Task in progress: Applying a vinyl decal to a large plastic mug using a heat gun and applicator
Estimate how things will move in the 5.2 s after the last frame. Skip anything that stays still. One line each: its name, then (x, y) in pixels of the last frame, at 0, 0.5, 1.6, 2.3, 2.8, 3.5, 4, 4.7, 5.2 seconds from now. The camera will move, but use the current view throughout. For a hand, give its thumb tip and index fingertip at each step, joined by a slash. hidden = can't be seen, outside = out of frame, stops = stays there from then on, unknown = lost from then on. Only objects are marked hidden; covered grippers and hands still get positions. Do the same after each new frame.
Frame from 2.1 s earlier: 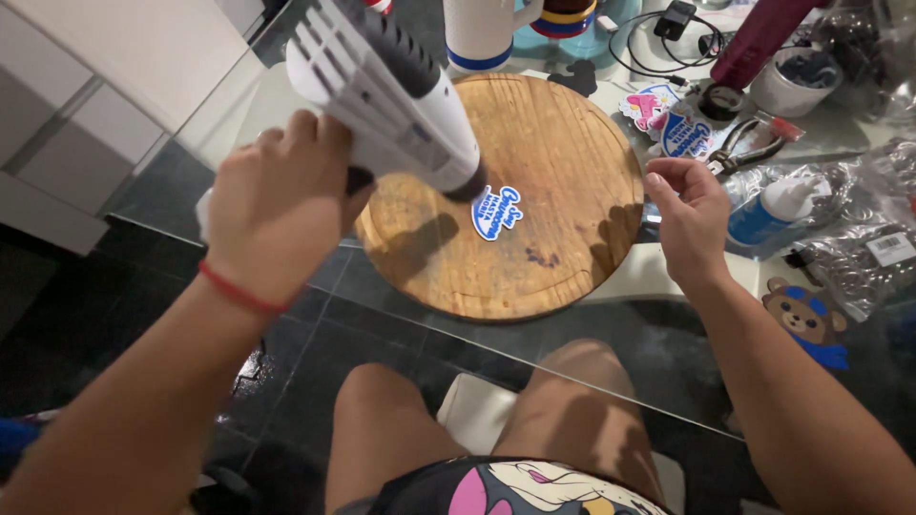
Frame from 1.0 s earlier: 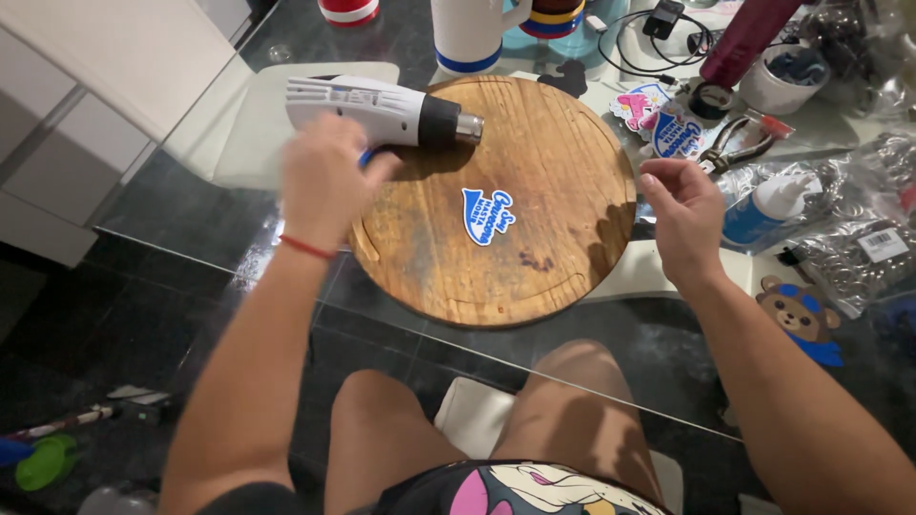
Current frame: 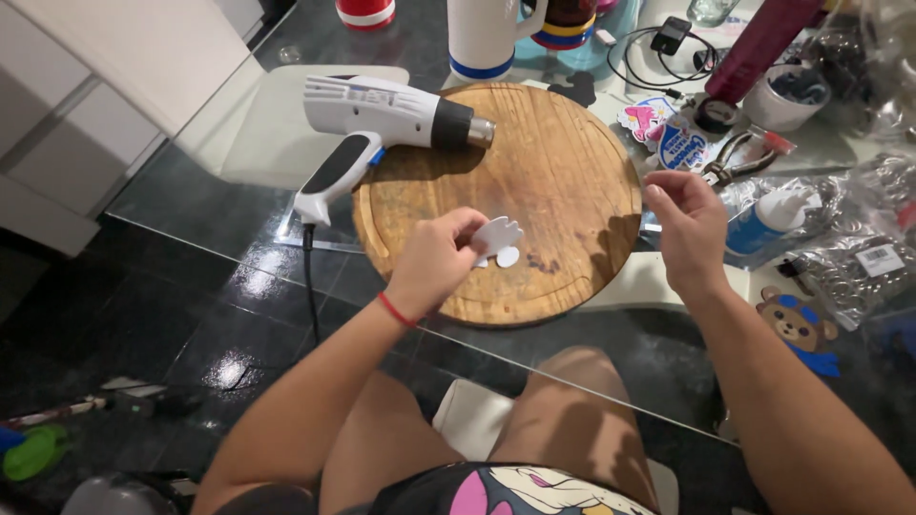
white and black heat gun: (382, 116) (382, 116) (382, 117) (390, 162) (390, 158) (395, 157) (370, 103) (366, 114) (366, 114)
blue and white lettered decal: (497, 239) (506, 212) (498, 248) (498, 248) (498, 248) (498, 248) (498, 248) (498, 248) (544, 297)
left hand: (486, 249)/(493, 230) (496, 222)/(491, 196) (389, 173)/(343, 156) (358, 226)/(326, 161) (350, 229)/(336, 151) (364, 219)/(340, 147) (380, 152)/(334, 149) (459, 217)/(433, 187) (516, 309)/(529, 302)
right hand: (648, 186)/(649, 173) (626, 200)/(626, 186) (634, 195)/(634, 185) (648, 191)/(647, 183) stops

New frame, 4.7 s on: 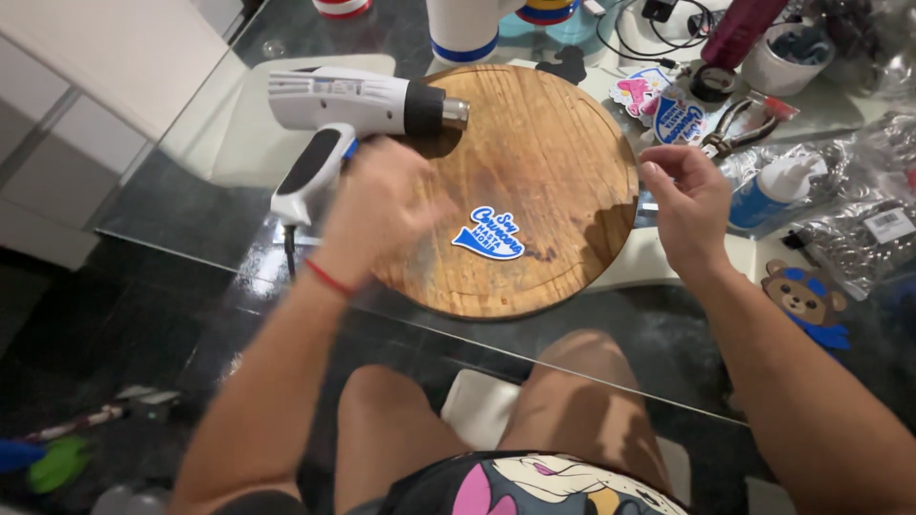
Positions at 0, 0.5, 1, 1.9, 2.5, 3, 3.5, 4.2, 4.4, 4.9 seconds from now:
blue and white lettered decal: (490, 235) (541, 285) (555, 219) (569, 218) (564, 197) stops
glue bottle with blue label: (770, 192) (770, 192) (770, 192) (770, 192) (770, 192) (711, 165) (628, 190) (610, 197) (620, 187) (635, 184)
left hand: (452, 206)/(423, 176) (516, 297)/(528, 289) (552, 207)/(535, 207) (555, 208)/(568, 194) (539, 208)/(543, 195) (506, 251)/(530, 232) (507, 260)/(522, 241) stops
right hand: (646, 166)/(647, 153) (642, 168)/(642, 155) (568, 223)/(559, 202) (582, 213)/(590, 182) (748, 216)/(806, 175) (708, 175)/(704, 152) (622, 190)/(639, 183) (598, 198)/(625, 182) (602, 192)/(631, 179) (618, 181)/(646, 172)

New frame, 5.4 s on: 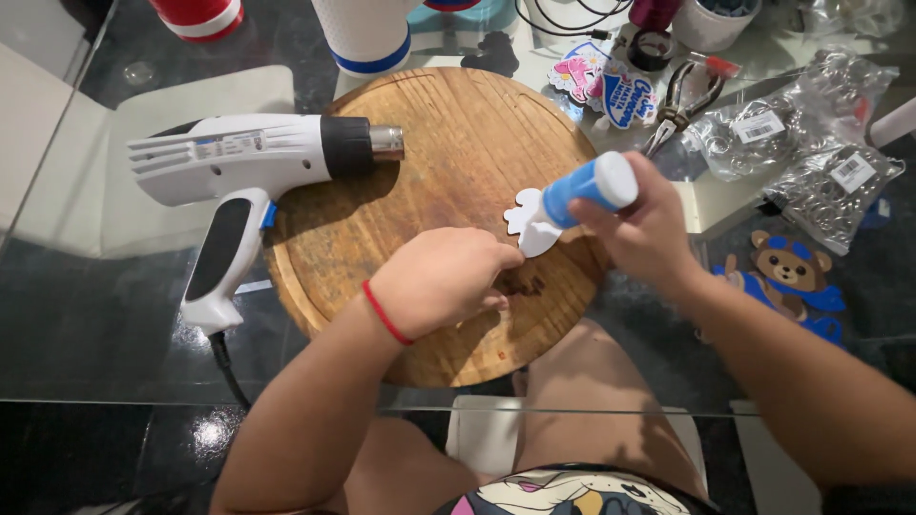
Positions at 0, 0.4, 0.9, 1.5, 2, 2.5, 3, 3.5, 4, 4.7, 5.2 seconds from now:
blue and white lettered decal: (532, 223) (538, 222) (538, 221) (538, 224) (538, 224) (533, 233) (557, 286) (559, 285) (575, 283) stops
glue bottle with blue label: (585, 192) (590, 174) (631, 143) (721, 104) (694, 158) stops
large white mug with blue stripe: (365, 31) (365, 31) (365, 31) outside (311, 30) (277, 162) (228, 357) (247, 394) (275, 412) (293, 442) (318, 432)
left hand: (501, 303)/(501, 277) (503, 305)/(503, 279) (502, 305)/(506, 274) (421, 8)/(413, 21) unknown
right hand: (572, 199)/(601, 176) (576, 185)/(607, 162) (641, 136)/(646, 139) (729, 109)/(704, 90) (724, 123)/(796, 85) (581, 242)/(580, 212) (605, 274)/(593, 252) (576, 346)/(558, 330) (581, 327)/(604, 340) (600, 313)/(618, 335) (600, 300)/(629, 331)

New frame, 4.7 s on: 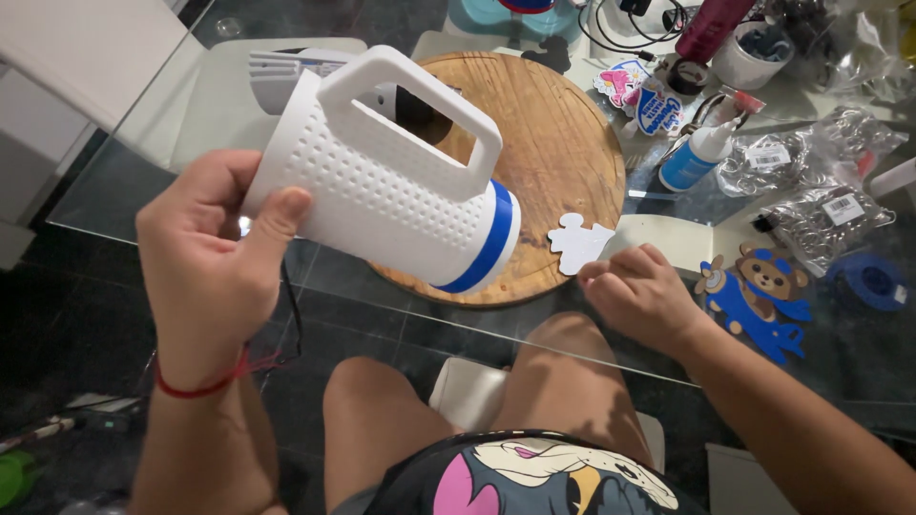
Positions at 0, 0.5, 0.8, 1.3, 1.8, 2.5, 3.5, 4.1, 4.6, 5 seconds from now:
blue and white lettered decal: (578, 243) (581, 242) (623, 228) (646, 244) (552, 237) (548, 241) (546, 235) (549, 231) (549, 226) (552, 223)
large white mug with blue stripe: (386, 186) (396, 191) (461, 205) (568, 239) (574, 244) (575, 249) (562, 242) (567, 237) stops
left hand: (305, 188)/(293, 177) (317, 190)/(307, 178) (368, 181)/(367, 185) (492, 193)/(504, 204) (483, 203)/(499, 186) (534, 255)/(520, 216) (532, 251)/(529, 212) (554, 266)/(560, 183) (562, 264)/(555, 179) (550, 252)/(555, 177)
right hand: (593, 272)/(605, 291) (596, 260)/(614, 287) (661, 230)/(665, 230) (707, 219)/(748, 177) (583, 215)/(627, 170) (576, 218)/(628, 187) (550, 277)/(545, 188) (554, 278)/(550, 189) (564, 266)/(558, 185) (563, 263)/(565, 193)

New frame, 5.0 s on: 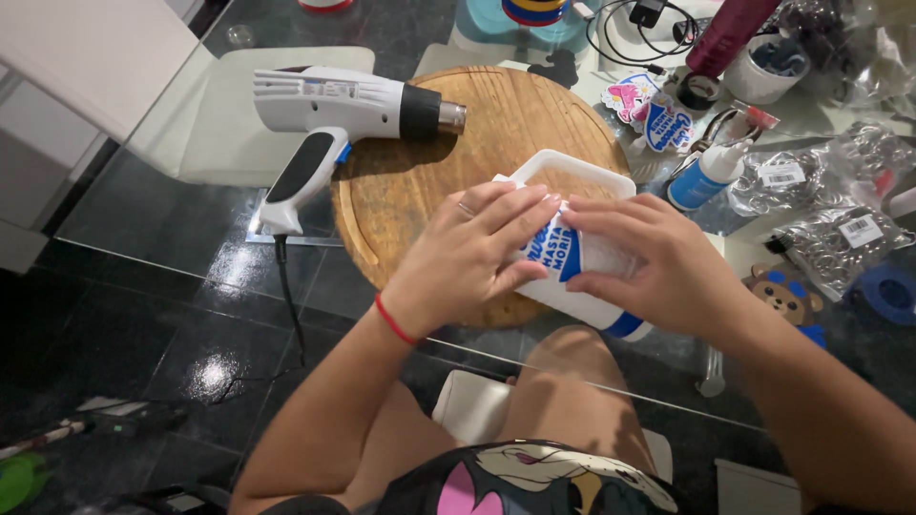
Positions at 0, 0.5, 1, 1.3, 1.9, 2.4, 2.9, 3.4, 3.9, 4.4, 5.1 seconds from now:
blue and white lettered decal: (552, 248) (549, 247) (550, 248) (548, 243) (552, 243) (548, 248) (563, 254) (565, 254) (566, 259) (558, 238) (635, 201)
large white mug with blue stripe: (570, 255) (565, 253) (565, 252) (563, 250) (567, 249) (565, 252) (563, 253) (569, 253) (566, 255) (569, 248) (640, 194)
left hand: (550, 278)/(556, 201) (546, 287)/(556, 206) (540, 284)/(554, 205) (536, 278)/(554, 206) (537, 275)/(548, 198) (528, 248)/(550, 205) (590, 286)/(589, 194) (602, 279)/(579, 197) (605, 289)/(578, 198) (507, 220)/(483, 191) (663, 114)/(686, 85)
right hand: (565, 287)/(566, 216) (567, 288)/(576, 256) (566, 284)/(577, 262) (561, 282)/(575, 261) (559, 281)/(578, 261) (557, 282)/(588, 276) (558, 281)/(592, 279) (620, 267)/(585, 265) (607, 277)/(580, 273) (601, 285)/(605, 225) (711, 188)/(733, 175)

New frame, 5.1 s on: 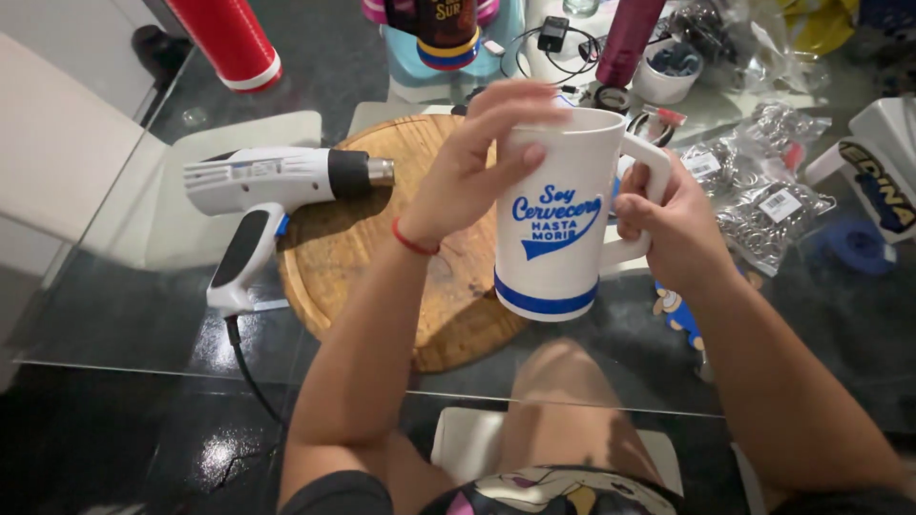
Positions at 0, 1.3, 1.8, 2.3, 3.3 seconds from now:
blue and white lettered decal: (555, 222) (569, 222) (574, 219) (578, 223) (562, 192)
large white mug with blue stripe: (558, 215) (566, 219) (561, 216) (564, 217) (564, 186)
left hand: (540, 150)/(557, 120) (596, 267)/(622, 181) (566, 240)/(605, 164) (588, 227)/(611, 187) (601, 270)/(569, 252)

